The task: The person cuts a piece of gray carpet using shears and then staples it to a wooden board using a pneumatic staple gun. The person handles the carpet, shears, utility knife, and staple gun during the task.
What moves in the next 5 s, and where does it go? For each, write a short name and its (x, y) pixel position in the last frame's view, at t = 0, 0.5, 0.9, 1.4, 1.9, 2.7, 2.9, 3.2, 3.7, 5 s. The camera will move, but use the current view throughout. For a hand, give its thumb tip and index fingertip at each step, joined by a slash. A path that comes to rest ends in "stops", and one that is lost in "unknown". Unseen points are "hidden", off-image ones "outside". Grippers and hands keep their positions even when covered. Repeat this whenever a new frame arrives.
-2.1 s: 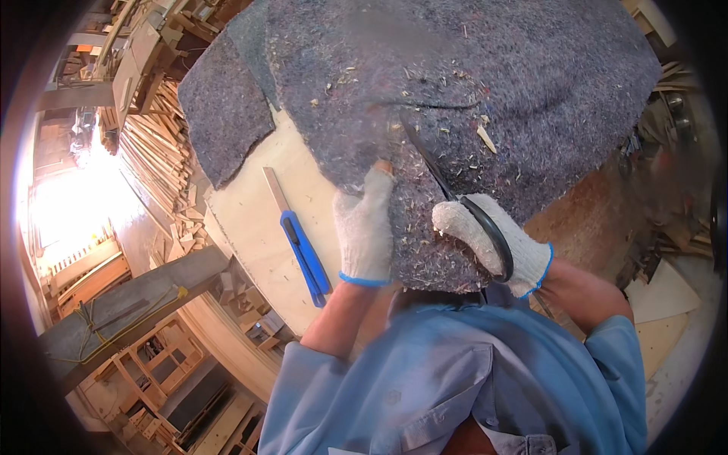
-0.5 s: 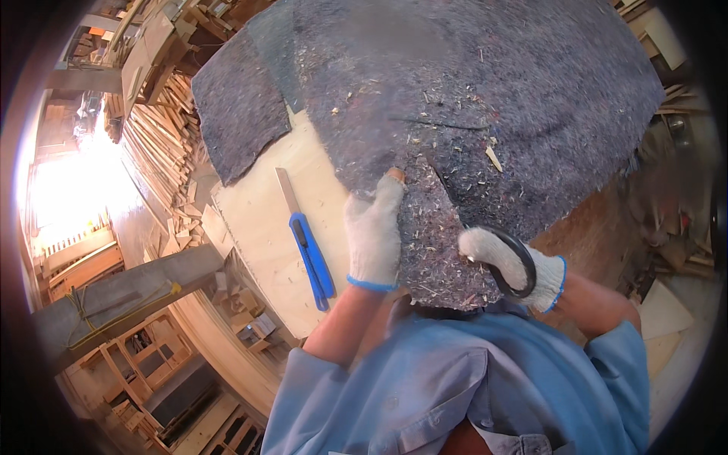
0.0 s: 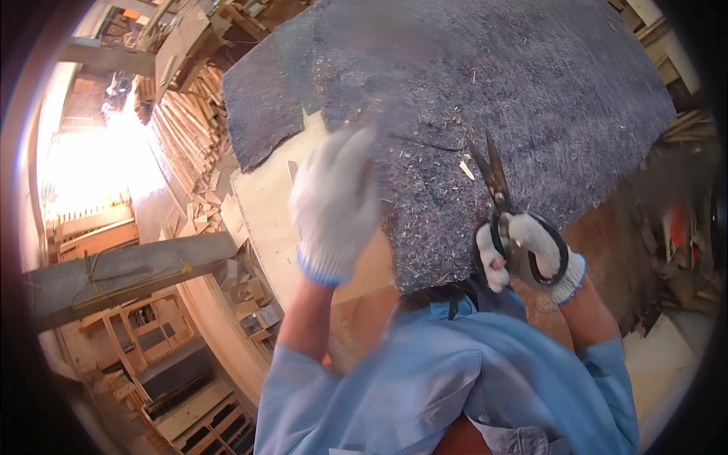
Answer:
black-handled shears: (502, 207) (515, 178) (474, 188) (468, 196) (479, 186) (435, 195) (435, 195) (435, 193) (432, 191) (429, 180)
large gray carpet sheet: (489, 119) (489, 119) (489, 119) (489, 119) (477, 120) (452, 115) (450, 117) (451, 116) (450, 116) (448, 96)
left hand: (364, 163)/(369, 134) (235, 191)/(226, 186) (332, 233)/(307, 209) (360, 194)/(352, 170) (377, 166)/(382, 169) (377, 169)/(391, 170) (377, 173)/(390, 178) (377, 177)/(392, 186) (379, 180)/(390, 184) (386, 181)/(398, 186)
right hand: (505, 231)/(485, 247) (529, 188)/(505, 211) (478, 203)/(463, 219) (457, 216)/(450, 225) (489, 194)/(470, 222) (432, 208)/(424, 219) (431, 203)/(426, 220) (430, 207)/(428, 235) (426, 206)/(424, 228) (423, 202)/(412, 207)

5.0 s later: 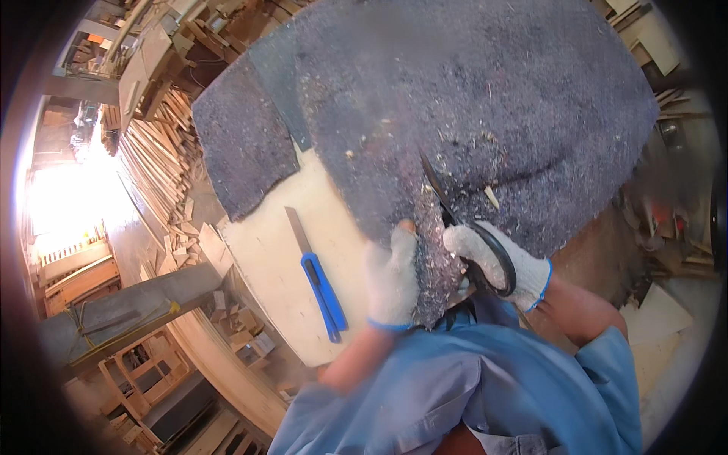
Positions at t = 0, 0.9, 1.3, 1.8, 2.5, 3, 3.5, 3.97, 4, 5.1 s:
black-handled shears: (449, 217) (446, 206) (445, 203) (438, 192) (436, 181) (433, 177) stops
large gray carpet sheet: (472, 131) (467, 137) (468, 138) (468, 135) (469, 135) (468, 135) (468, 133) (485, 127) (486, 127) (473, 123)
blue utility knife: (316, 279) (316, 279) (316, 279) (316, 279) (316, 279) (316, 279) (316, 279) (316, 279) (309, 269) (301, 288)
left hand: (406, 224)/(415, 226) (406, 228)/(412, 230) (404, 223)/(411, 222) (408, 221)/(419, 222) (407, 230)/(411, 221) (408, 231)/(411, 222) (412, 230)/(409, 219) (352, 166)/(373, 157) (354, 164)/(372, 157) (360, 173)/(360, 167)
right hand: (446, 243)/(432, 246) (442, 225)/(426, 232) (444, 226)/(428, 226) (433, 212)/(424, 218) (427, 198)/(417, 208) (421, 192)/(419, 202) (426, 193)/(422, 206) (420, 191)/(421, 213) (419, 190)/(422, 214) (426, 194)/(412, 210)

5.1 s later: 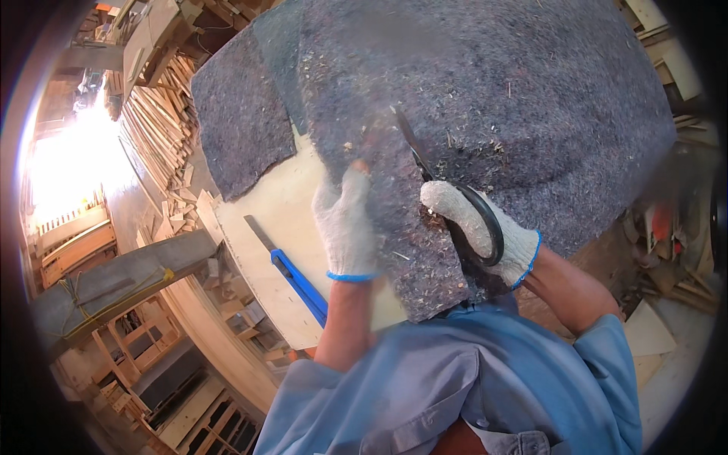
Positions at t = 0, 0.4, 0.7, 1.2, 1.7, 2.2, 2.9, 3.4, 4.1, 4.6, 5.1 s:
black-handled shears: (429, 175) (431, 178) (429, 176) (427, 168) (423, 164) (426, 166) (426, 168) (426, 164) (424, 152) (419, 147) (417, 145)
right hand: (424, 192)/(409, 204) (420, 196)/(408, 208) (421, 195)/(407, 206) (415, 181)/(407, 204) (415, 178)/(402, 193) (414, 180)/(405, 193) (413, 185)/(408, 203) (413, 179)/(405, 183) (418, 160)/(407, 174) (410, 164)/(400, 171) (410, 163)/(397, 163)

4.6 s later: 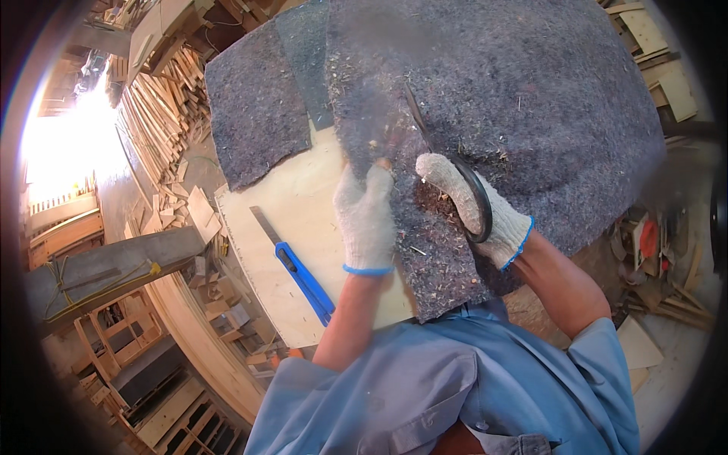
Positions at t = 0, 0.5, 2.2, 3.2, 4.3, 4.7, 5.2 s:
black-handled shears: (432, 150) (431, 148) (425, 137) (425, 135) (420, 126) stops
right hand: (425, 165)/(412, 172) (425, 164)/(409, 165) (417, 149)/(400, 159) (422, 148)/(409, 158) (427, 145)/(409, 147) (421, 142)/(405, 151) (418, 139)/(407, 148)

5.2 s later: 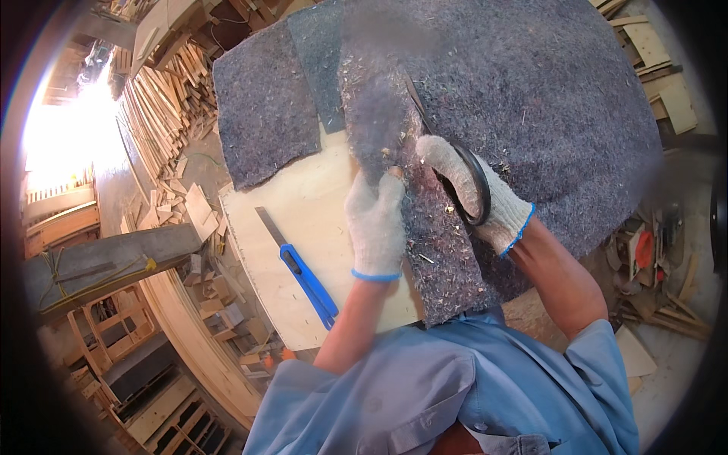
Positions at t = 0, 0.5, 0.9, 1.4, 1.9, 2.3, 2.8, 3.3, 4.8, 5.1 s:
black-handled shears: (430, 131) (428, 124) (425, 121) (426, 117) (424, 116) (422, 115) (422, 112) (424, 122) stops
large gray carpet sheet: (499, 134) (498, 134) (498, 133) (498, 130) (499, 131) (497, 128) (499, 125) (489, 120) (475, 120) (475, 122)
left hand: (397, 167)/(395, 156) (397, 168)/(397, 158) (395, 168)/(397, 162) (397, 167)/(401, 159) (397, 168)/(401, 163) (395, 175)/(387, 160) (326, 77)/(349, 83) (372, 79)/(381, 82) (374, 81)/(386, 88) (375, 83)/(388, 94)
right hand: (427, 146)/(415, 155) (426, 137)/(411, 148) (425, 138)/(406, 145) (432, 134)/(415, 142) (421, 133)/(407, 143) (421, 125)/(402, 140) (420, 129)/(406, 141) (423, 138)/(405, 146) (419, 135)/(399, 142) (425, 137)/(409, 148)

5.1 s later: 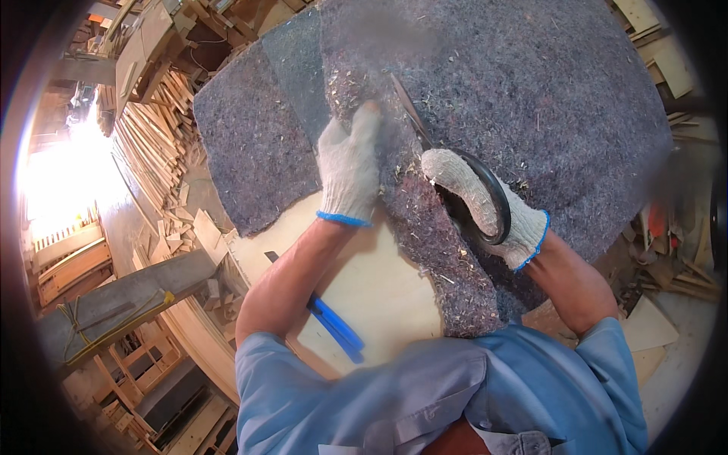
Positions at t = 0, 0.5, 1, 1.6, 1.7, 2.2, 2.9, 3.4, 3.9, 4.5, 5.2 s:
black-handled shears: (428, 141) (426, 139) (428, 138) (418, 121) (422, 124) (417, 112) (415, 112) (412, 110) (417, 118) (415, 115) (413, 111)
left hand: (370, 105)/(385, 114) (374, 103)/(387, 111) (374, 104)/(390, 114) (372, 103)/(386, 108) (374, 104)/(386, 107) (370, 102)/(380, 104) (351, 72)/(365, 84) (351, 73)/(365, 83) (353, 73)/(368, 83) (354, 75)/(371, 83) (373, 75)/(382, 89)
right hand: (434, 164)/(416, 175) (429, 163)/(411, 168) (431, 160)/(411, 164) (419, 141)/(404, 148) (422, 166)/(409, 151) (420, 130)/(398, 135) (414, 127)/(395, 139) (419, 137)/(394, 128) (414, 132)/(394, 143) (409, 128)/(393, 148) (412, 130)/(392, 138)

